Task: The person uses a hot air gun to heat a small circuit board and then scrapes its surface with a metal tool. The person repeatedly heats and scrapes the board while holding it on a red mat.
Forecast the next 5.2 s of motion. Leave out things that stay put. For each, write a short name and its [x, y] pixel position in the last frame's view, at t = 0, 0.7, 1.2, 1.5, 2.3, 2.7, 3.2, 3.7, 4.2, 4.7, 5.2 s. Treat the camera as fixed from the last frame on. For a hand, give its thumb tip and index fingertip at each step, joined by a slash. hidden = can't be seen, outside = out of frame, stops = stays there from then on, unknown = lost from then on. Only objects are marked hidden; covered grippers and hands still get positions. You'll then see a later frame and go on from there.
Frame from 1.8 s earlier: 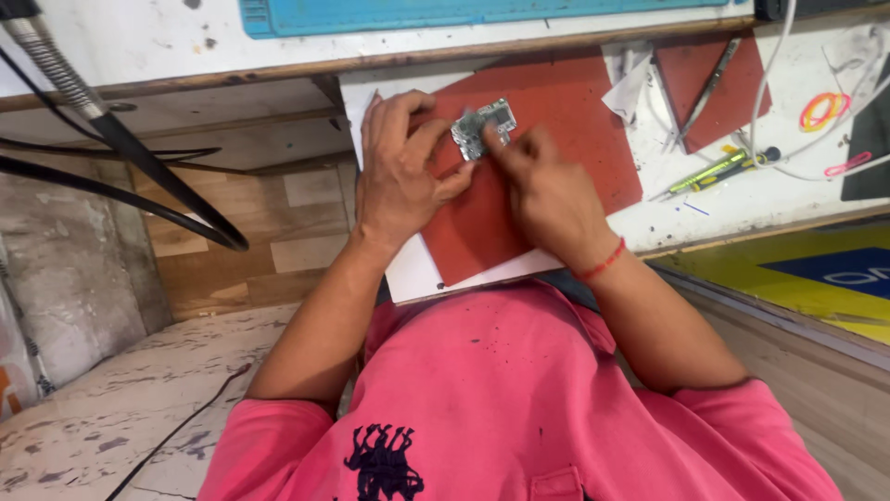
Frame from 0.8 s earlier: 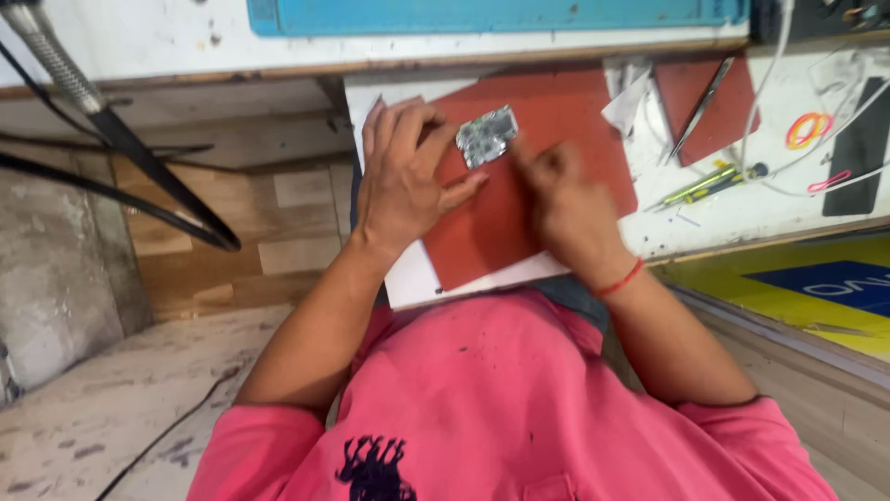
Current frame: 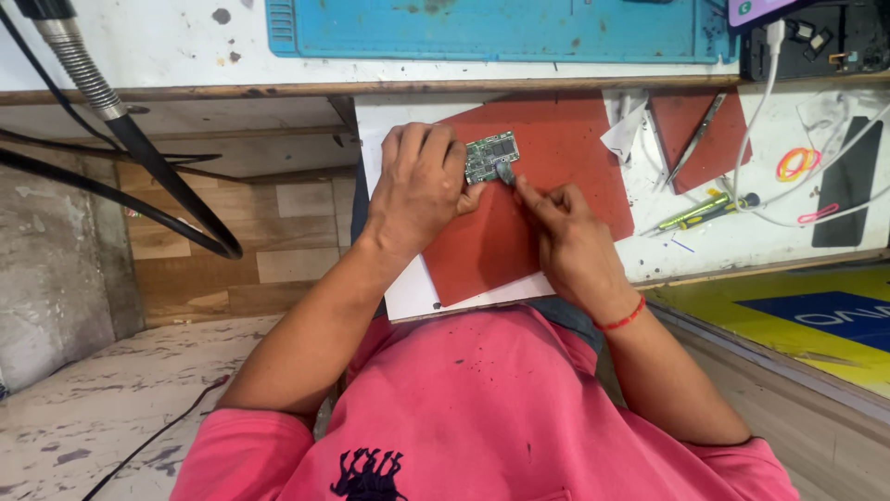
small dark brush tool: [515, 185] [496, 172] [495, 180] [517, 148] [522, 139] [499, 177] [503, 159] [508, 153] [515, 161] [518, 160] [518, 139]
right hand: [543, 207]/[516, 162] [531, 208]/[498, 163] [536, 212]/[499, 167] [534, 193]/[509, 151] [542, 191]/[517, 144] [533, 202]/[503, 163] [529, 199]/[503, 159] [538, 198]/[513, 154] stops

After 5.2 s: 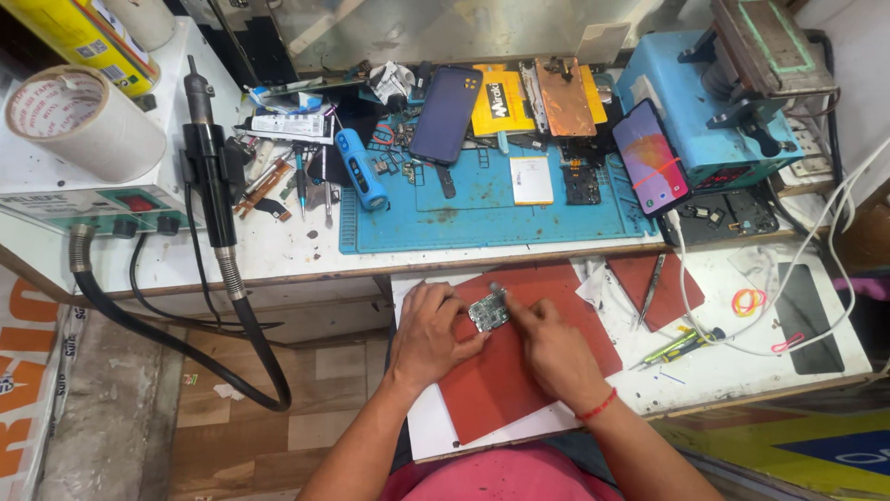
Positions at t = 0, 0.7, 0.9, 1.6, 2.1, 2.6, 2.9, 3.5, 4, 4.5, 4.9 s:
small dark brush tool: [506, 299] [510, 305] [497, 323] [504, 334] [495, 322] [496, 323] [499, 322] [506, 298] [507, 297] [508, 299] [501, 321]
right hand: [525, 340]/[503, 306] [528, 342]/[505, 311] [524, 345]/[498, 314] [521, 353]/[501, 329] [518, 339]/[493, 312] [519, 342]/[492, 314] [524, 345]/[497, 316] [532, 335]/[510, 302] [527, 330]/[510, 302] [531, 337]/[511, 304] [529, 350]/[500, 319]

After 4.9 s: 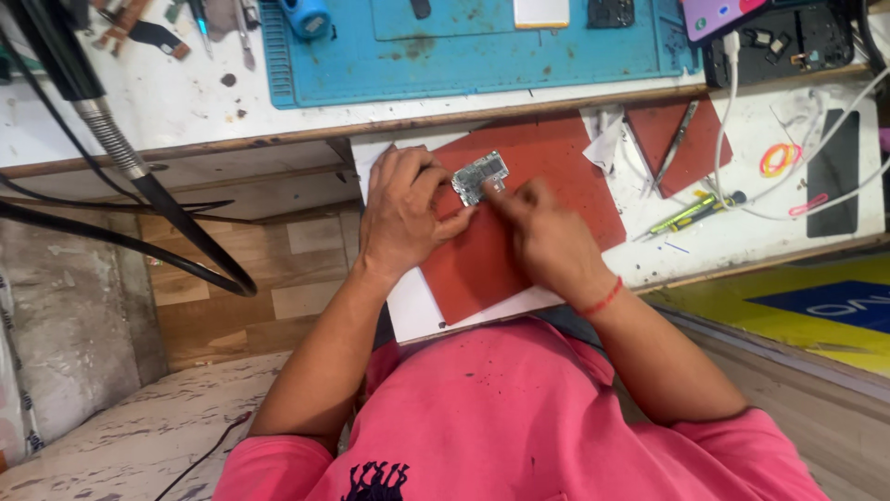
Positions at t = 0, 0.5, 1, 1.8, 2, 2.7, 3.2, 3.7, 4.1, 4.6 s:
small dark brush tool: [488, 189] [486, 179] [485, 186] [501, 168] [496, 177] [478, 195] stops
left hand: [468, 211]/[446, 179] [464, 205]/[443, 161] [465, 211]/[439, 162] [466, 212]/[442, 172] [465, 210]/[441, 169] [460, 210]/[436, 173] [459, 211]/[443, 173] stops
right hand: [521, 223]/[487, 186] [521, 214]/[483, 174] [518, 222]/[476, 173] [528, 206]/[499, 167] [526, 214]/[492, 174] [516, 220]/[476, 185] stops

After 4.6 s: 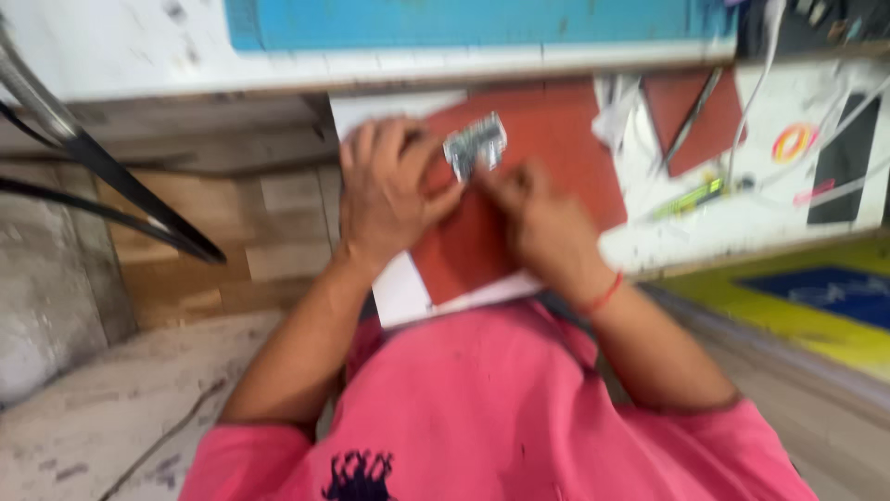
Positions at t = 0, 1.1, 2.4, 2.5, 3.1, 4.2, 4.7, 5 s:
small dark brush tool: [480, 174] [492, 191] [493, 150] [487, 157] [480, 158] [482, 156] [488, 149] [479, 163]
left hand: [459, 190]/[439, 146] [463, 190]/[442, 145] [461, 191]/[439, 149] [460, 191]/[438, 149] [461, 187]/[437, 147] [461, 189]/[442, 149] outside unknown
right hand: [517, 205]/[475, 160] [531, 216]/[488, 169] [524, 185]/[494, 139] [521, 195]/[487, 152] [516, 195]/[480, 152] [522, 205]/[484, 157] [515, 194]/[492, 154] [504, 193]/[487, 153]

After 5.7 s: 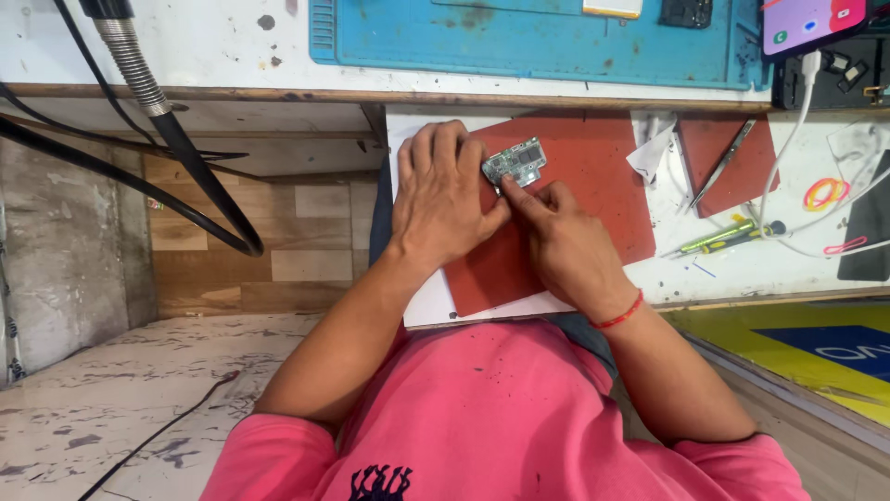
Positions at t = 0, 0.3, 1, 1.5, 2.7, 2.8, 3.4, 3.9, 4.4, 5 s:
small dark brush tool: [508, 185] [516, 173] [511, 196] [518, 190] [513, 200] [530, 176] [540, 166] [541, 163] [542, 159] [513, 186]
right hand: [533, 207]/[510, 169] [544, 209]/[518, 163] [542, 227]/[513, 184] [544, 223]/[519, 182] [554, 228]/[522, 183] [553, 221]/[525, 180] [555, 214]/[531, 174] [556, 214]/[534, 173] [558, 213]/[535, 170] [551, 219]/[522, 171]

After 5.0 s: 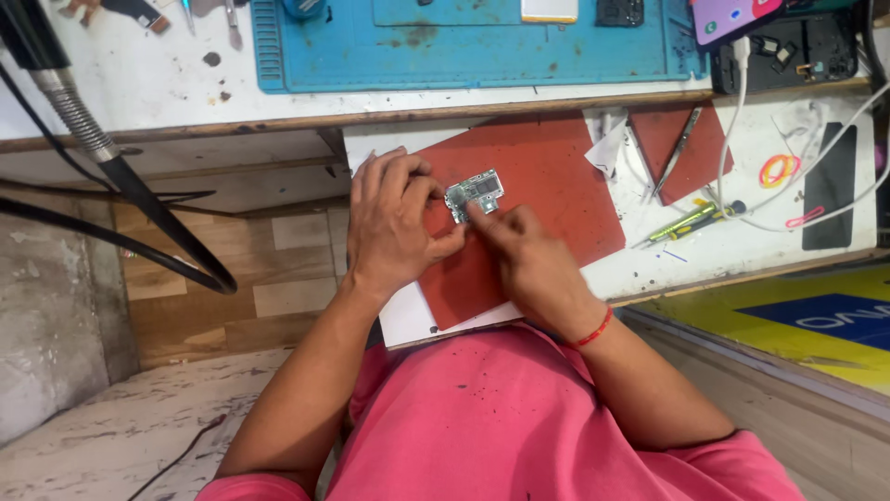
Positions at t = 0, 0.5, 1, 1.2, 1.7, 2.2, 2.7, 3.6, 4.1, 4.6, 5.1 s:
small dark brush tool: [471, 210] [474, 216] [468, 217] [497, 192] [490, 195] [488, 195] [496, 196] [484, 176] [489, 164] [498, 179] [494, 182]

